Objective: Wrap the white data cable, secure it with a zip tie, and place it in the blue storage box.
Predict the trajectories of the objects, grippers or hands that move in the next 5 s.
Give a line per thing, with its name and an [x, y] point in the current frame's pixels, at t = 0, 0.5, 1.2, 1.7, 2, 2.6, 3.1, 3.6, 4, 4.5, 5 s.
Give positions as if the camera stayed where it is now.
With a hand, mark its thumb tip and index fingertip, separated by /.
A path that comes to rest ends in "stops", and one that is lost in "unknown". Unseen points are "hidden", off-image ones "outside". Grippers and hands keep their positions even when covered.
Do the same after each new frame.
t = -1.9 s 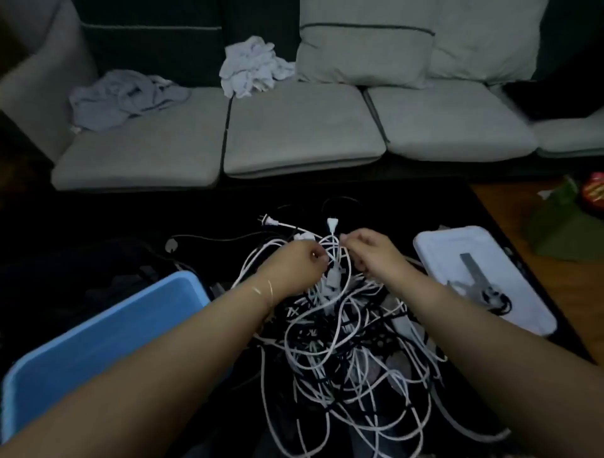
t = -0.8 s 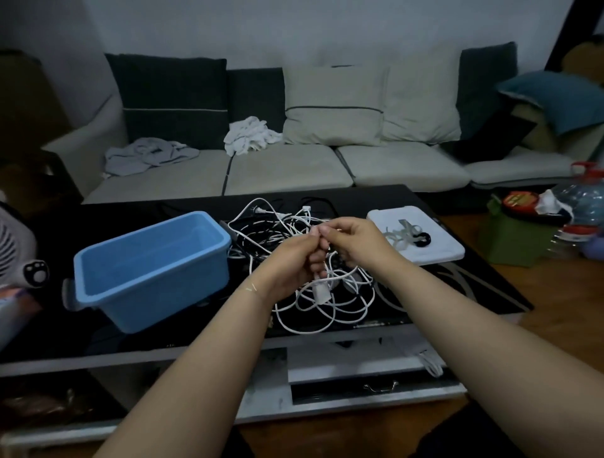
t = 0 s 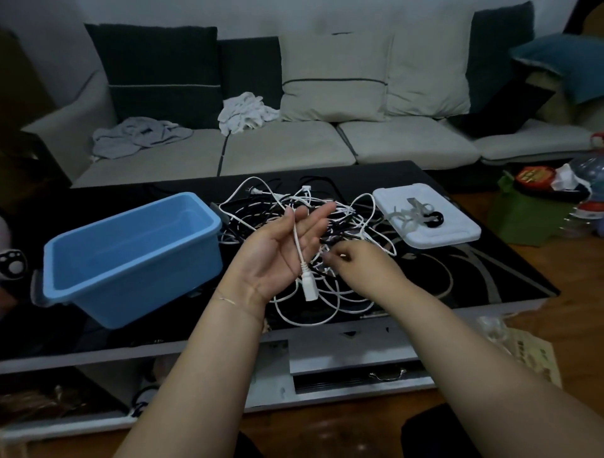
white data cable: [302, 260] [312, 269] [340, 248] [297, 256] [311, 249] [342, 244] [292, 263] [318, 243] [340, 247] [289, 248] [277, 253]
left hand: [298, 209]/[310, 213] [312, 231]/[325, 241] [340, 237]/[353, 259] [282, 214]/[301, 205] [308, 228]/[321, 211] [341, 231]/[363, 256] [292, 220]/[304, 208] [322, 234]/[327, 229] [328, 244]/[346, 265] [285, 217]/[315, 207] [263, 215]/[275, 206]
right hand: [322, 252]/[332, 266] [303, 279]/[321, 289] [343, 231]/[355, 237] [313, 282]/[300, 263] [303, 280]/[323, 286] [353, 217]/[356, 238] [303, 270]/[311, 269] [316, 284]/[332, 289] [359, 219]/[386, 234] [332, 245]/[325, 252] [295, 280]/[294, 282]

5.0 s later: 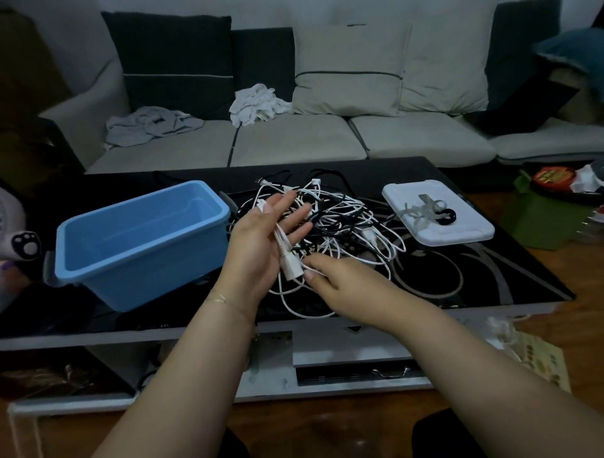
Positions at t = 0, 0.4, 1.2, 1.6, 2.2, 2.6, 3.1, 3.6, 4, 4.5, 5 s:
white data cable: [284, 244] [319, 258] [312, 247] [283, 248] [325, 246] [324, 254] [267, 243] [269, 238] [303, 238] [318, 246] [303, 238]
left hand: [271, 204]/[284, 196] [321, 218]/[346, 250] [297, 202]/[328, 203] [279, 203]/[288, 196] [319, 219]/[325, 270] [325, 230]/[354, 243] [259, 204]/[288, 196] [257, 203]/[271, 191] [302, 231]/[313, 230] [311, 227]/[314, 263] [288, 197]/[297, 233]
right hand: [301, 272]/[300, 273] [312, 265]/[317, 273] [326, 236]/[316, 243] [297, 275]/[315, 288] [331, 230]/[335, 247] [340, 220]/[341, 234] [298, 257]/[303, 286] [282, 280]/[290, 284] [299, 263]/[307, 269] [313, 243]/[324, 245] [328, 219]/[329, 227]

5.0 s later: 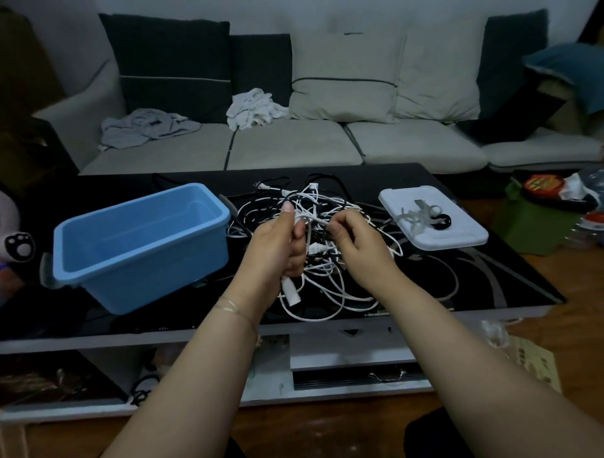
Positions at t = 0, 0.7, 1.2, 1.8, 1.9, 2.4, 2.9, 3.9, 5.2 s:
white data cable: [304, 241] [333, 236] [299, 227] [340, 253] [339, 254] [348, 247] [353, 248] [355, 247] [338, 274]
grey cable tie strap: hidden hidden hidden hidden hidden hidden hidden [420, 203] [370, 273]
left hand: [290, 200]/[299, 236] [341, 235]/[353, 248] [310, 212]/[312, 194] [328, 213]/[333, 273] [321, 218]/[332, 268] [331, 215]/[338, 231] [346, 224]/[345, 235] [346, 219]/[345, 231] [331, 240]/[329, 255]
right hand: [329, 223]/[330, 231] [349, 186]/[369, 200] [317, 258]/[316, 261] [322, 262]/[319, 228] [322, 258]/[316, 236] [347, 220]/[354, 226] [375, 206]/[367, 230] [429, 201]/[426, 213] [389, 254]/[380, 264]

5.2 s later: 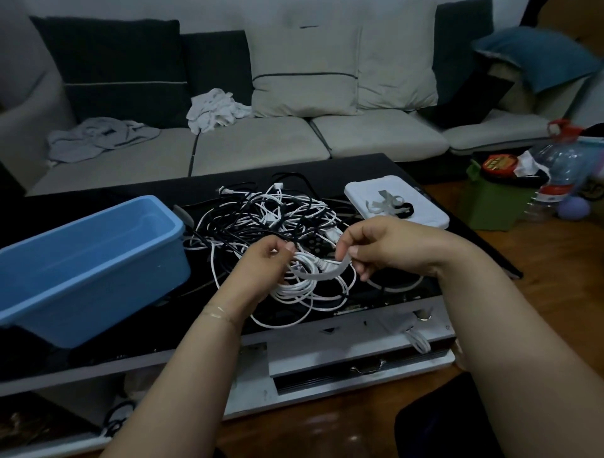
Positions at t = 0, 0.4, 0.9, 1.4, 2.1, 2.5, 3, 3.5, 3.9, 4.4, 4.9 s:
white data cable: [302, 277] [310, 282] [314, 285] [319, 267] [324, 278] [322, 265] [313, 261] [316, 260] [323, 274] [315, 271] [299, 269]
grey cable tie strap: [330, 273] [323, 255] [307, 266] [311, 240] [320, 246] [323, 212] [321, 203] [319, 210] [317, 215] [324, 212] [284, 216]
left hand: [292, 242]/[291, 258] [307, 247]/[304, 260] [307, 244]/[310, 263] [313, 244]/[306, 253] [315, 255]/[314, 256] [310, 237]/[305, 254] [317, 237]/[312, 230] [319, 258]/[319, 252] [317, 254]/[318, 259] [312, 238]/[305, 227] [289, 232]/[297, 241]
right hand: [348, 252]/[338, 263] [326, 245]/[314, 246] [304, 249]/[307, 243] [315, 215]/[314, 270] [296, 263]/[298, 277] [307, 225]/[305, 244] [310, 215]/[307, 239] [310, 220]/[314, 245] [309, 227]/[311, 236] [311, 220]/[309, 235] [291, 238]/[297, 239]

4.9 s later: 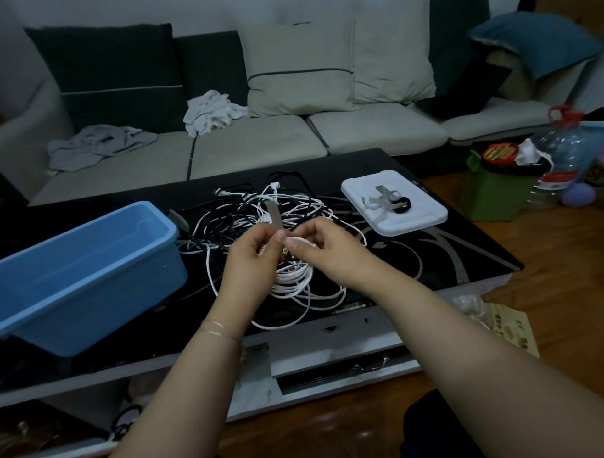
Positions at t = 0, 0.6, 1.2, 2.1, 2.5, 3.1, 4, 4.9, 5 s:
white data cable: [293, 269] [299, 262] [308, 268] [297, 267] [288, 268] [298, 265] [301, 272] [139, 200] [114, 198]
grey cable tie strap: [275, 216] [294, 255] [309, 268] [280, 233] [266, 240] [288, 234] [298, 242] [111, 190] [86, 185]
left hand: [282, 233]/[290, 241] [288, 219]/[301, 227] [300, 246]/[306, 240] [300, 248]/[277, 210] [280, 243]/[296, 257] [287, 230]/[292, 224] [297, 242]/[302, 242] [119, 201]/[124, 201] [92, 204]/[88, 184]
right hand: [282, 239]/[289, 240] [292, 221]/[300, 224] [306, 215]/[310, 221] [290, 219]/[294, 219] [283, 244]/[285, 243] [297, 215]/[301, 219] [299, 217]/[303, 216] [271, 222]/[274, 218] [271, 225]/[272, 221]

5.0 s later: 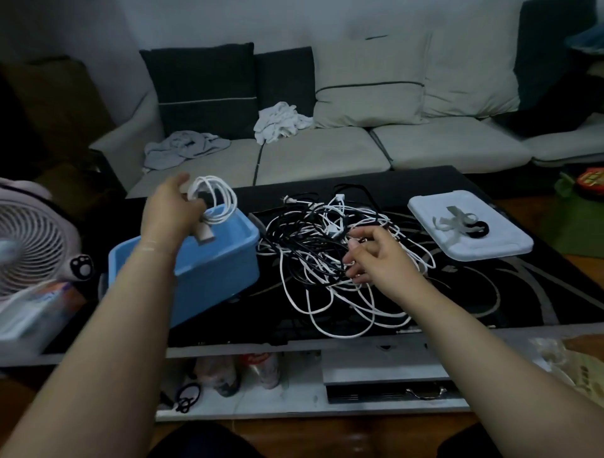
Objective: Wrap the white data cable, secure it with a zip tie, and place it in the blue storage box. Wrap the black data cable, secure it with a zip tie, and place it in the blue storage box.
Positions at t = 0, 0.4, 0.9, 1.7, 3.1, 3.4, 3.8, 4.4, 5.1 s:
black data cable: hidden [314, 244] [332, 245] [308, 260] [407, 326] [428, 328] [384, 318] [339, 331] [340, 312]
left hand: [198, 205]/[195, 187] [216, 226]/[204, 220] [309, 252]/[298, 239] [274, 196]/[297, 200] [380, 304]/[377, 290] [315, 244]/[302, 235] [325, 316]/[325, 323] [336, 308]/[334, 319] [349, 280]/[353, 290]
right hand: [348, 239]/[348, 235] [347, 250]/[346, 245] [358, 255]/[352, 250] [319, 273]/[314, 271] [375, 244]/[372, 249] [425, 200]/[407, 231] [401, 238]/[400, 292] [447, 252]/[478, 250] [416, 250]/[422, 253]

